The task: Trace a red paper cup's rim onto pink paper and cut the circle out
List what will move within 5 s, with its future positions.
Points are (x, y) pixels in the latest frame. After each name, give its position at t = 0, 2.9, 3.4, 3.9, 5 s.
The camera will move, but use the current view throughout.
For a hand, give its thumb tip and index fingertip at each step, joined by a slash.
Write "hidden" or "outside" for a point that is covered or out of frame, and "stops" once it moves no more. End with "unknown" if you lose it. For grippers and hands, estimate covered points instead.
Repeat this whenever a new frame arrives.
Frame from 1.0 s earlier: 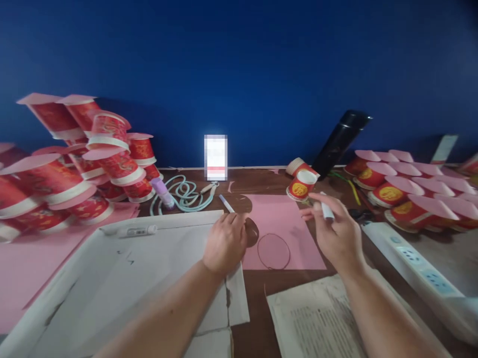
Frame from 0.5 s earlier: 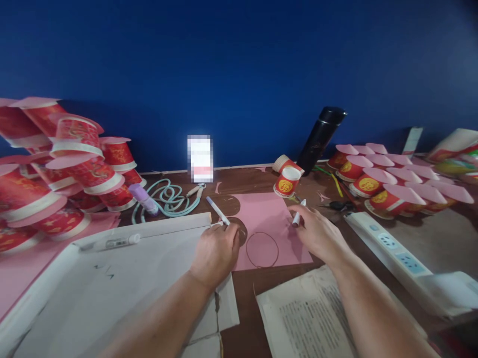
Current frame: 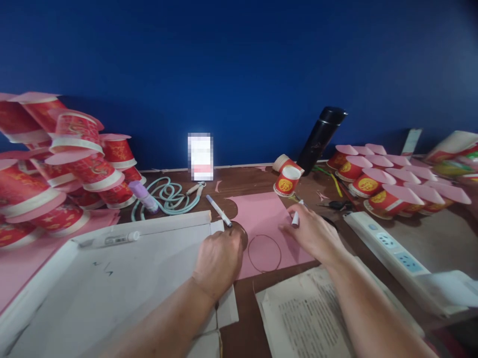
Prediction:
pink paper sheet with traced circle: (269, 232) (229, 221) (226, 220) (214, 200) (216, 190)
black-handled scissors: hidden (312, 227) (313, 226) (310, 220) (255, 210)
left hand: (236, 238)/(238, 242) (222, 213)/(227, 217) (222, 213)/(226, 216) (212, 201)/(213, 213) (208, 202)/(210, 203)

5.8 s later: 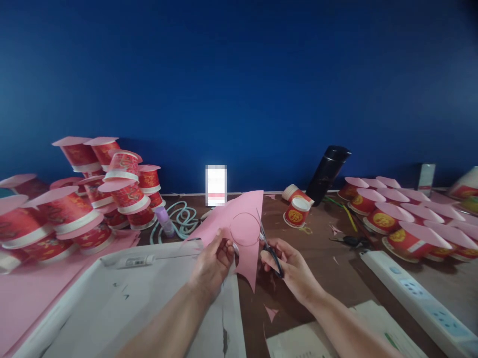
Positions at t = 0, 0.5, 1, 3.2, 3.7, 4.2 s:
black-handled scissors: (269, 248) (269, 247) (267, 247) (263, 256) stops
left hand: (222, 232)/(225, 233) (225, 232)/(226, 235) (230, 232)/(229, 241) (236, 238)/(233, 240) (235, 238)/(235, 236) unknown
right hand: (262, 253)/(261, 248) (262, 252)/(261, 246) (261, 254)/(260, 245) (259, 261)/(256, 251) (259, 261)/(255, 252) (258, 264)/(255, 256)

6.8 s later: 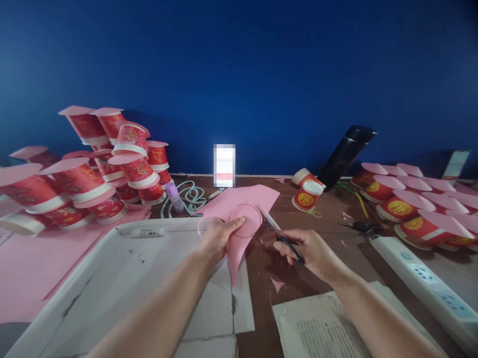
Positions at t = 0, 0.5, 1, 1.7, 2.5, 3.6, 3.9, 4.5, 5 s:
pink paper sheet with traced circle: (242, 211) (243, 211) (243, 212) (242, 215) (245, 216) (246, 217) stops
right hand: (272, 244)/(267, 237) (274, 245)/(268, 238) (277, 246)/(270, 237) (274, 247)/(268, 241) (277, 248)/(270, 242) (279, 251)/(271, 242) (281, 250)/(271, 242) (282, 251)/(272, 243) (283, 257)/(271, 246)

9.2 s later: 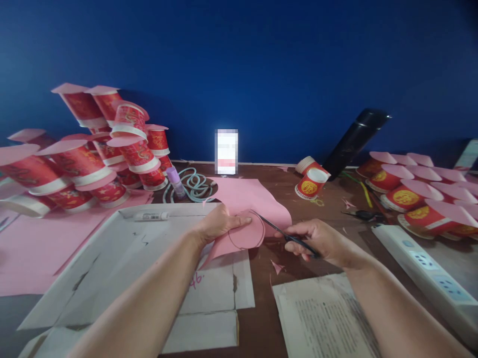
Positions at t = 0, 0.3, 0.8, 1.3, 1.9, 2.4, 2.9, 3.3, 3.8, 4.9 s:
pink paper sheet with traced circle: (246, 209) (247, 208) (245, 210) (246, 211) (247, 212) (247, 211) (247, 209) (266, 187) (280, 172) (254, 185)
black-handled scissors: (285, 235) (285, 235) (284, 238) (283, 239) (283, 239) (283, 239) (285, 238) (295, 216) (286, 220) (271, 225)
left hand: (253, 219)/(245, 221) (255, 220)/(248, 221) (255, 224)/(249, 225) (256, 228)/(247, 227) (256, 228)/(253, 222) (257, 228)/(253, 224) (255, 217)/(254, 211) (207, 176)/(213, 184) (256, 195)/(256, 203) (248, 193)/(248, 194)
right hand: (284, 247)/(273, 238) (285, 247)/(272, 238) (285, 251)/(271, 242) (282, 251)/(272, 246) (283, 250)/(271, 244) (283, 250)/(272, 244) (283, 250)/(273, 243) (292, 221)/(288, 226) (278, 225)/(270, 212) (261, 228)/(262, 231)

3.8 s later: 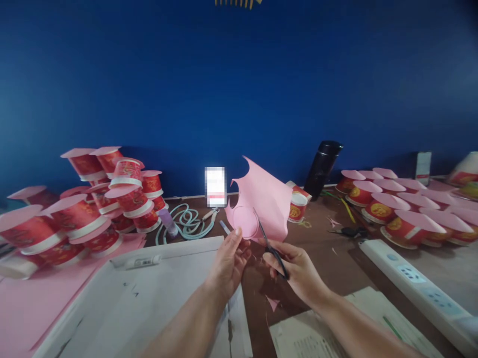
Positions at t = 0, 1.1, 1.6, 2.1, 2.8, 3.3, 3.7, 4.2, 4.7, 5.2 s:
pink paper sheet with traced circle: (260, 204) (239, 217) (239, 218) (243, 215) (242, 220) (244, 217) (246, 215) (249, 212) stops
black-handled scissors: (270, 250) (259, 256) (257, 251) (260, 250) stops
left hand: (241, 228)/(243, 234) (234, 226)/(235, 226) (231, 226)/(233, 231) (237, 226)/(236, 229) (236, 228)/(232, 237) unknown
right hand: (263, 256)/(257, 242) (250, 261)/(252, 263) (248, 252)/(246, 252) (254, 254)/(250, 248) (255, 255)/(253, 254) (253, 259)/(249, 251) (257, 258)/(251, 250) (256, 258)/(252, 252) (256, 259)/(252, 253) (255, 258)/(254, 259)

